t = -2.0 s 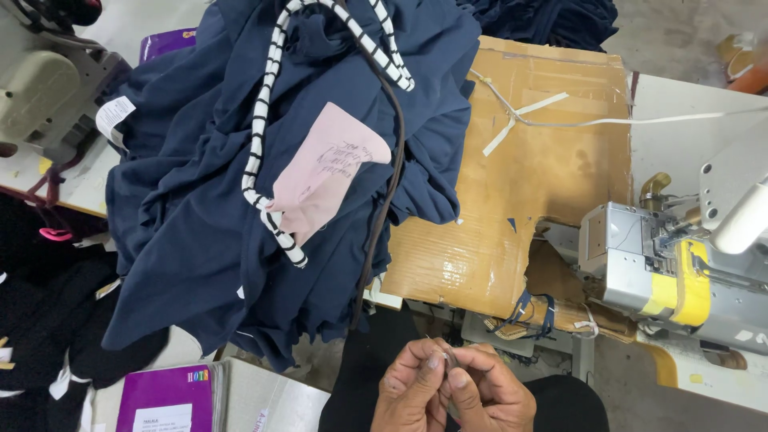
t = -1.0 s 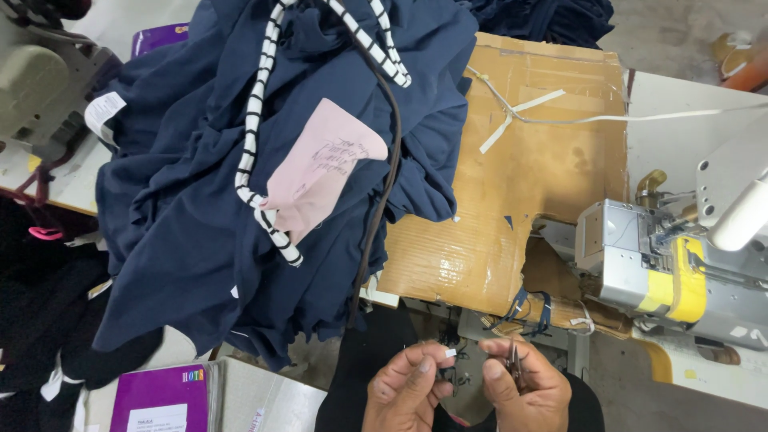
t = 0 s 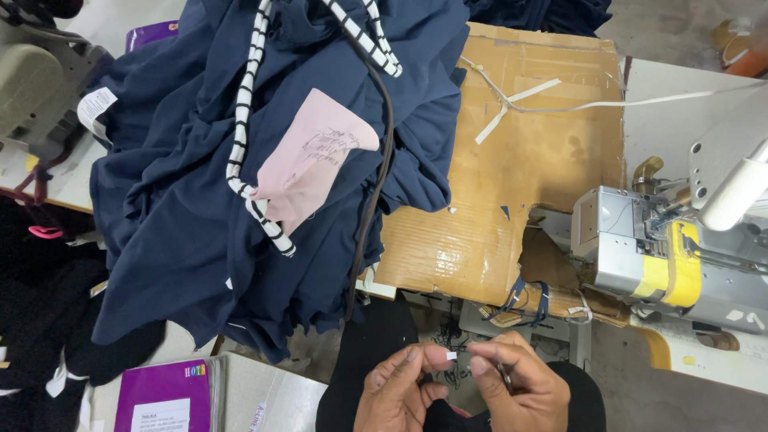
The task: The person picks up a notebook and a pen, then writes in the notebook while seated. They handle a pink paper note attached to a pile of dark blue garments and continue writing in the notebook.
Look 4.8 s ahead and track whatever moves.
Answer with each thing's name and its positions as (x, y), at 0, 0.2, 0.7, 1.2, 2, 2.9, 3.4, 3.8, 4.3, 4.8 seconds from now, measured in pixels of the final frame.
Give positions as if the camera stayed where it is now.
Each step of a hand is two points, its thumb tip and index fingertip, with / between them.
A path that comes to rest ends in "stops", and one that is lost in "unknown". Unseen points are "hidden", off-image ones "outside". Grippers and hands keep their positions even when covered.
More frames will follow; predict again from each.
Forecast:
metal thread snips: (504, 374) (483, 388) (483, 381) (490, 350) (512, 362) (510, 360) (493, 391) (495, 393) (483, 401) (507, 373)
small white sticker: (451, 355) (453, 356) (457, 357) (461, 358) hidden hidden (451, 373) (461, 370) (469, 372) (475, 373)
left hand: (417, 351)/(442, 352) (417, 346)/(455, 360) (436, 354)/(459, 366) (459, 383)/(447, 350) (391, 343)/(390, 312) (391, 369)/(396, 365) (442, 372)/(456, 371) (444, 378)/(462, 368) (444, 377)/(464, 374) (465, 391)/(470, 377)
right hand: (474, 357)/(470, 347) (484, 379)/(458, 346) (489, 388)/(466, 361) (470, 355)/(466, 364) (487, 356)/(487, 359) (491, 361)/(487, 359) (466, 386)/(466, 373) (465, 381)/(467, 359) (458, 393)/(458, 370) (483, 378)/(477, 374)

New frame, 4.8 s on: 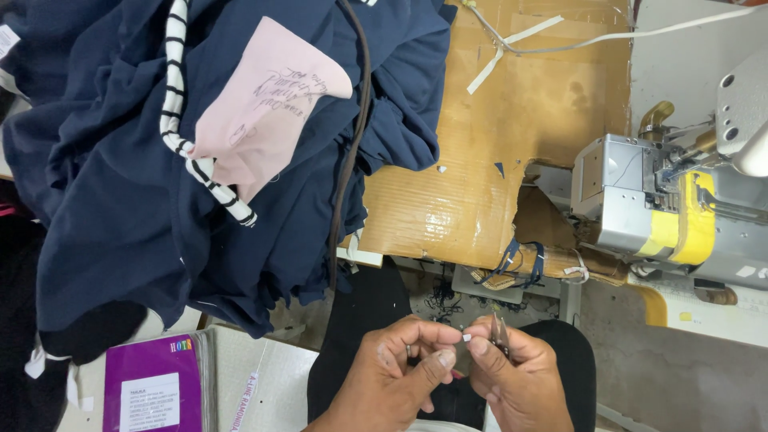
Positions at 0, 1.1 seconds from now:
metal thread snips: (499, 336) (491, 359)
small white sticker: (467, 337) (451, 341)
left hand: (456, 358)/(461, 343) (445, 344)/(440, 351)
right hand: (475, 342)/(469, 338) (463, 353)/(462, 334)

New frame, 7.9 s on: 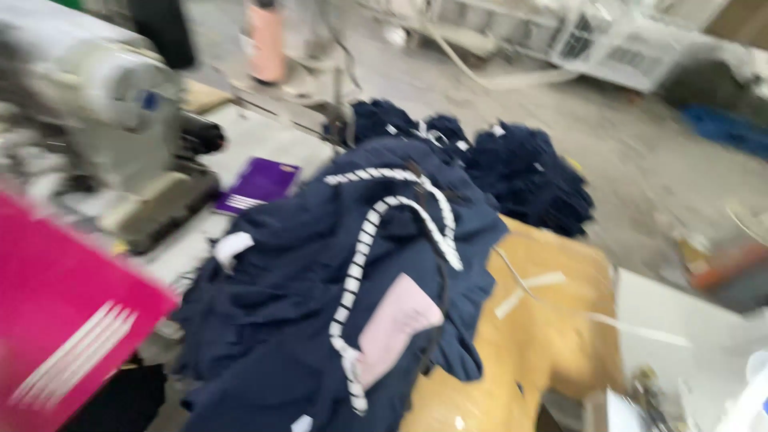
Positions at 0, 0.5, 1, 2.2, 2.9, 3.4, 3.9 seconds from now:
pink-covered notebook: (66, 314) (519, 428) (526, 404) outside outside outside outside
blue ballpoint pen: hidden hidden hidden (541, 424) outside (549, 402) outside
left hand: (161, 304)/(141, 291) outside/(485, 386) (539, 380)/(533, 324) (441, 346)/(480, 346) (534, 418)/(532, 423) (515, 391)/(519, 393) outside/(423, 404)

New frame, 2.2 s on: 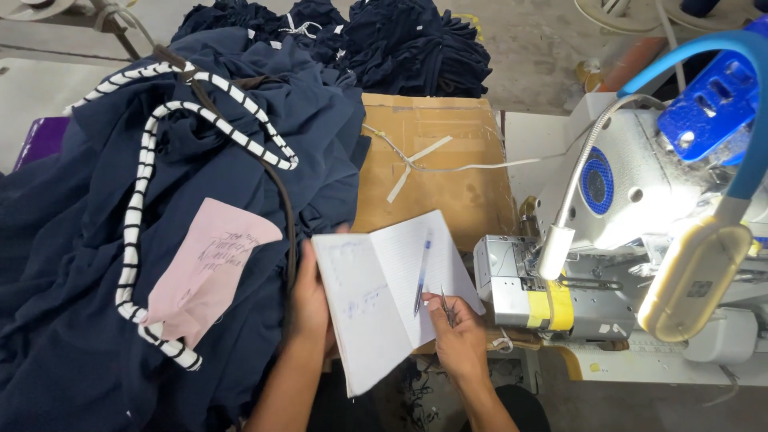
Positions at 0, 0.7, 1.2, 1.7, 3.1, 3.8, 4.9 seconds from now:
pink-covered notebook: (391, 298) (396, 303) (400, 306) (396, 302) (386, 319) stops
blue ballpoint pen: (422, 274) (419, 292) (411, 255) (330, 333) (286, 373) (282, 382) (295, 389)
metal thread snips: (448, 310) (452, 308) (464, 308) (453, 312) (443, 311) stops
left hand: (303, 246)/(353, 229) (418, 271)/(419, 275) (382, 258)/(387, 258) (353, 335)/(307, 307) (319, 362)/(306, 386) (321, 365)/(313, 385) (326, 373)/(321, 375)
right hand: (431, 302)/(425, 302) (436, 303)/(427, 305) (449, 298)/(446, 305) (438, 307)/(432, 310) (424, 309)/(419, 313) stops

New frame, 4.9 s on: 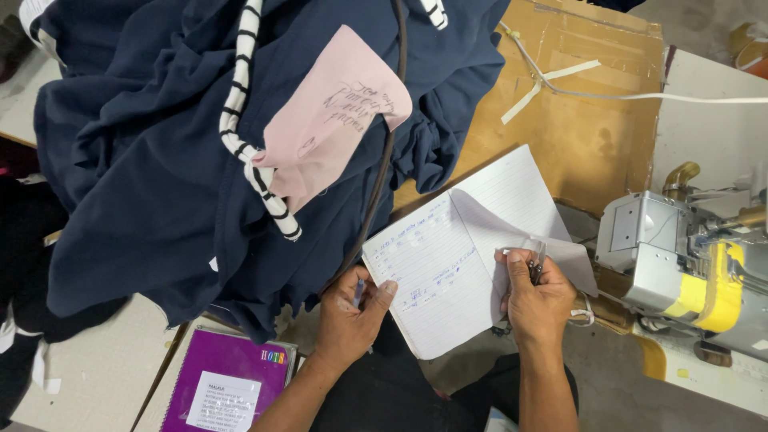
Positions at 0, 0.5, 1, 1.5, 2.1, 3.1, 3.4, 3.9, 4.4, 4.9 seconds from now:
blue ballpoint pen: (359, 292) (361, 293) (332, 372) (339, 351) (370, 280) (367, 294) (266, 388) (314, 360) (287, 111) (183, 132)
pink handwritten note: (332, 116) (332, 116) (332, 116) (332, 116) (332, 116) (332, 116) (332, 116) (332, 116) (338, 119) (306, 142)
metal thread snips: (536, 264) (542, 251) (541, 246) (539, 232) (543, 238) (519, 244) (522, 240) (521, 243) stops
small white sticker: (505, 252) (511, 242) (510, 238) (508, 219) (507, 226) (482, 233) stops
left hand: (393, 286)/(385, 286) (392, 285)/(385, 287) (348, 359)/(346, 372) (377, 347)/(382, 347) (379, 271)/(359, 256) (378, 304)/(366, 269) (280, 374)/(271, 405) (337, 342)/(326, 333) (299, 139)/(269, 123) (222, 121)/(235, 181)
right hand: (515, 251)/(507, 259) (519, 239)/(513, 247) (518, 235)/(514, 244) (517, 214)/(502, 220) (517, 227)/(509, 239) (491, 236)/(495, 239) (492, 232)/(494, 239) (490, 235)/(491, 240) stops

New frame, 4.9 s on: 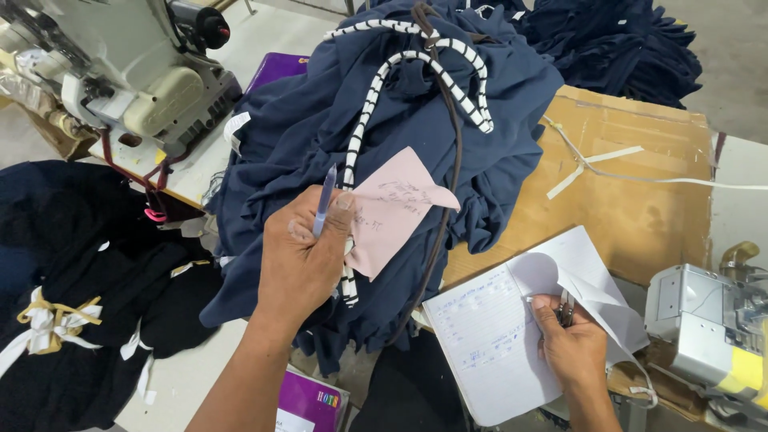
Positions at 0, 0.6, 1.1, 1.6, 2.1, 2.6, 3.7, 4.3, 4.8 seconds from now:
blue ballpoint pen: (324, 202) (279, 217) (255, 254) (380, 173) (318, 98) (142, 285) (509, 302) (462, 346) (434, 364)
pink handwritten note: (391, 210) (379, 219) (350, 242) (360, 247) (347, 201) (336, 224) stops
metal thread snips: (565, 308) (566, 307) (576, 306) (574, 305) (574, 307) (577, 311) (583, 308) (580, 307) (576, 305)
left hand: (348, 196)/(346, 233) (332, 212)/(326, 203) (312, 247)/(298, 228) (370, 209)/(359, 171) (323, 118)/(310, 137) (236, 247)/(239, 254) (472, 294)/(479, 275) (469, 323)/(464, 316) (457, 367)/(448, 351)
right hand: (536, 300)/(536, 305) (537, 297)/(535, 300) (546, 297)/(541, 301) stops

